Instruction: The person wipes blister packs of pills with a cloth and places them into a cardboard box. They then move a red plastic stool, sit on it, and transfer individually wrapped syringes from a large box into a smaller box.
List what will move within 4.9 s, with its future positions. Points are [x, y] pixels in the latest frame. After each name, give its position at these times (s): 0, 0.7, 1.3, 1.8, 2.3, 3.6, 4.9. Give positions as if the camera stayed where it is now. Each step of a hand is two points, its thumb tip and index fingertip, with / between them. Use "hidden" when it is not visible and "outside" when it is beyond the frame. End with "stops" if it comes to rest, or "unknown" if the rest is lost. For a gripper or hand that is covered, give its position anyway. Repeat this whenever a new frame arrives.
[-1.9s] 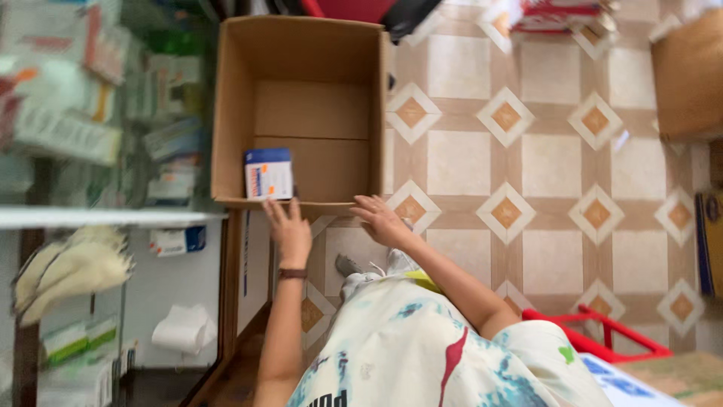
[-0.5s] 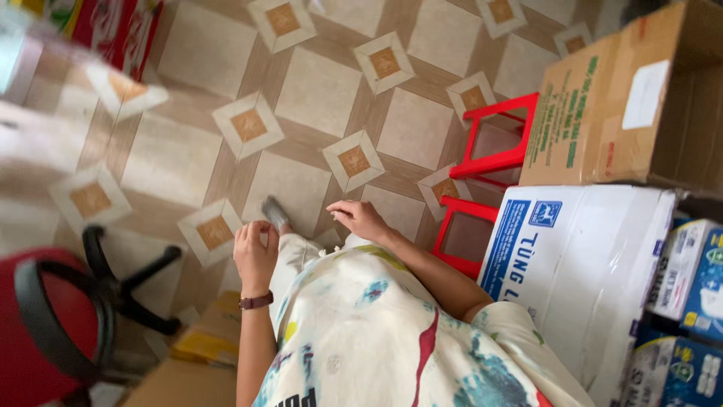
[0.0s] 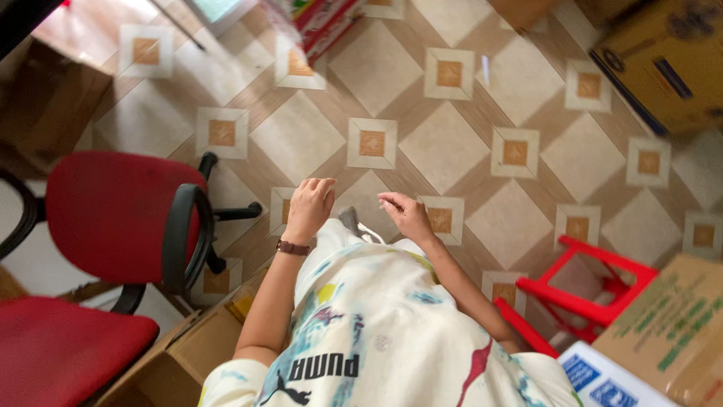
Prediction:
left hand: [333, 193]/[334, 183] [387, 176]/[385, 172] [427, 185]/[425, 176] [420, 44]/[415, 29] outside outside outside
right hand: [386, 204]/[382, 196] [422, 167]/[414, 164] [448, 165]/[439, 163] [442, 39]/[437, 41] outside outside outside

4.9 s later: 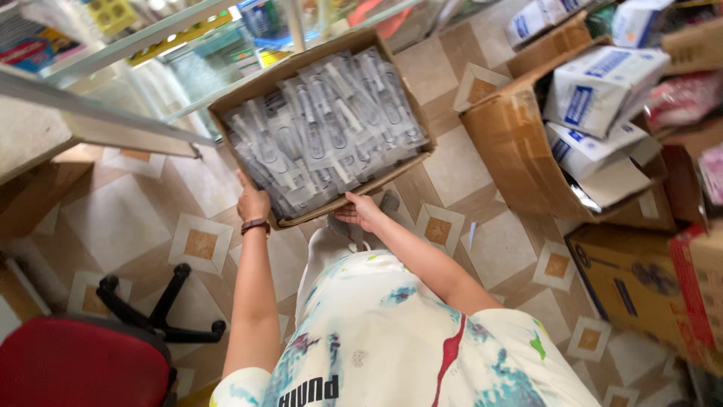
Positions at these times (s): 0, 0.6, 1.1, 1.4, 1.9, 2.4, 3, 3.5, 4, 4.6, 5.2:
cardboard box of wrapped syringes: [323, 127] [325, 137] [308, 195] stops
left hand: [263, 184]/[227, 152] [352, 221]/[353, 206] [334, 297]/[334, 286] [316, 342]/[314, 332] [355, 391]/[361, 378] outside outside outside outside outside outside
right hand: [339, 182]/[327, 192] [387, 228]/[377, 223] [370, 286]/[360, 283] [348, 323]/[342, 318] [420, 379]/[414, 368] outside outside outside outside outside outside

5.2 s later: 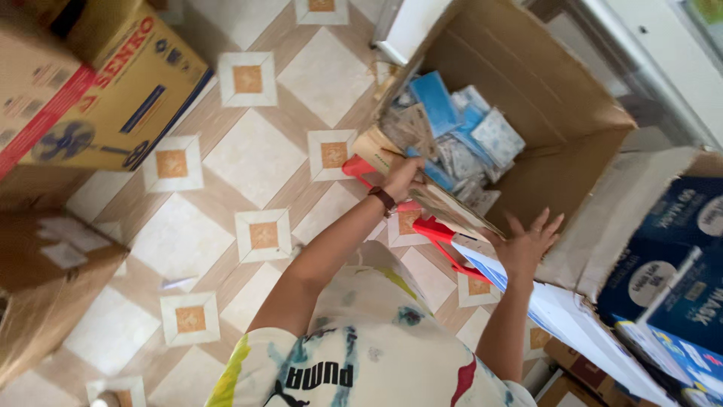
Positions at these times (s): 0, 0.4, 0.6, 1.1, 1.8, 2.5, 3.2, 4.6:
cardboard box of face masks: [497, 130] [424, 94] [329, 96] [165, 152] [153, 185] stops
red plastic stool: [367, 179] [367, 179] [367, 179] [367, 179] [415, 164] [384, 166] [250, 291] outside
left hand: [429, 156]/[428, 154] [351, 150]/[356, 147] [281, 181]/[289, 173] [146, 198]/[146, 198] [267, 195]/[269, 183] [327, 223]/[326, 208] [225, 366]/[221, 362] outside
right hand: [482, 232]/[504, 220] [445, 191]/[462, 185] [379, 172]/[393, 163] [212, 170]/[220, 161] [386, 169]/[377, 170] [392, 157]/[381, 157] [272, 327]/[267, 320] outside

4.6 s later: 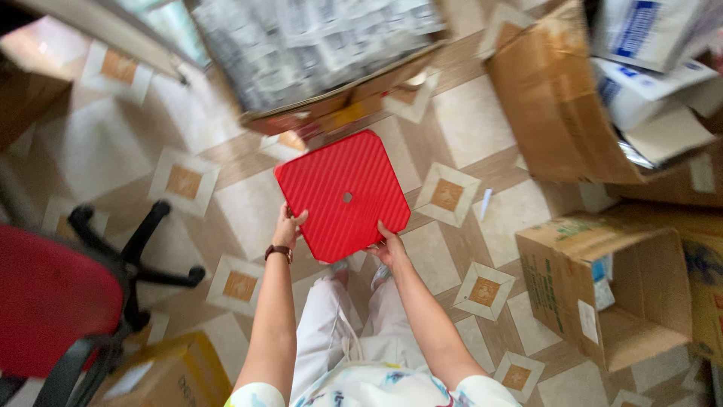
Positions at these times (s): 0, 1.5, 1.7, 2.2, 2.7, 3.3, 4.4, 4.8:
red plastic stool: [343, 197] [189, 97] [185, 115] stops
white and blue Vinahankook box: [653, 32] [653, 32] [653, 32] [653, 32] [653, 32] [660, 16] [649, 15] [693, 16]
left hand: [315, 197]/[301, 181] [186, 89]/[168, 81] [218, 120]/[214, 110] [420, 183]/[417, 188] [566, 148]/[558, 147] [566, 143]/[563, 138] [568, 120]/[563, 114] [591, 107]/[601, 80]
right hand: [372, 206]/[370, 206] [231, 117]/[230, 124] [308, 152]/[301, 150] [569, 143]/[560, 139] [661, 94]/[674, 103] [666, 52]/[711, 35] [697, 23]/[663, 45] outside/[716, 51]

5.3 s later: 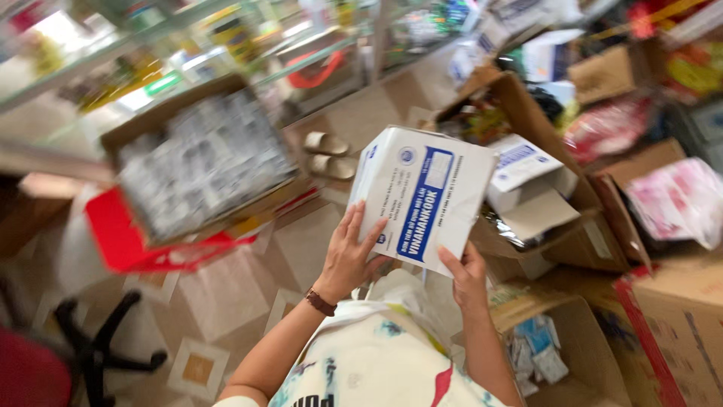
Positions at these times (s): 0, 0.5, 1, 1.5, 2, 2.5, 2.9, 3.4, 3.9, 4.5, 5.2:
white and blue Vinahankook box: [420, 201] [239, 153] [199, 147] [192, 138] [146, 152] [89, 173] [95, 157] [103, 147] [88, 194] [86, 220] [107, 223]
red office chair: [17, 367] [17, 367] [17, 367] [17, 367] [17, 367] outside [7, 388] [100, 373] [150, 373] [144, 392] hidden
left hand: [388, 255]/[385, 219] [207, 244]/[166, 217] [152, 212]/[142, 199] [132, 204]/[116, 186] [8, 264]/[28, 252] outside [73, 384]/[56, 397] [186, 347]/[174, 358] [174, 348]/[138, 368] [91, 406]/outside [145, 355]/[142, 341]
right hand: [443, 251]/[446, 236] [266, 216]/[269, 198] [242, 146]/[244, 146] [219, 136]/[221, 136] [137, 142]/[107, 131] [77, 180]/[59, 178] [89, 156]/[70, 156] [117, 119]/[98, 122] [113, 160]/[92, 164] [109, 201]/[83, 199] [142, 230]/[117, 224]

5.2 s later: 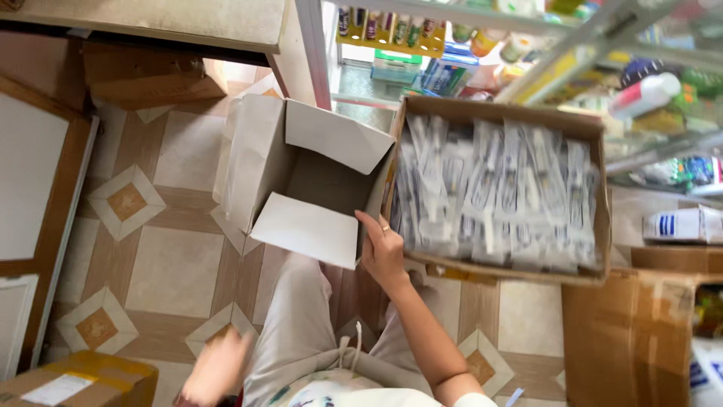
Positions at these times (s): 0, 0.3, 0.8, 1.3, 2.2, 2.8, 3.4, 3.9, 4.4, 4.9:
white and blue Vinahankook box: [314, 183] [304, 189] [316, 173] [324, 187] [323, 178] [325, 182] [341, 182] [330, 184] stops
left hand: [249, 348]/[252, 328] [320, 221]/[316, 212] [345, 186]/[341, 186] [347, 263]/[334, 261] [329, 235]/[324, 225] [327, 237]/[322, 236] [329, 248]/[326, 242] [345, 257]/[341, 237] [391, 260]/[396, 247] [384, 246]/[390, 225]
right hand: [373, 230]/[361, 210] [363, 231]/[356, 213] [365, 197]/[359, 177] [385, 175]/[377, 161] [354, 158]/[345, 148] [357, 153]/[324, 134] [377, 114]/[370, 112] [408, 172]/[406, 152] [473, 228]/[474, 218] [426, 186]/[444, 191]

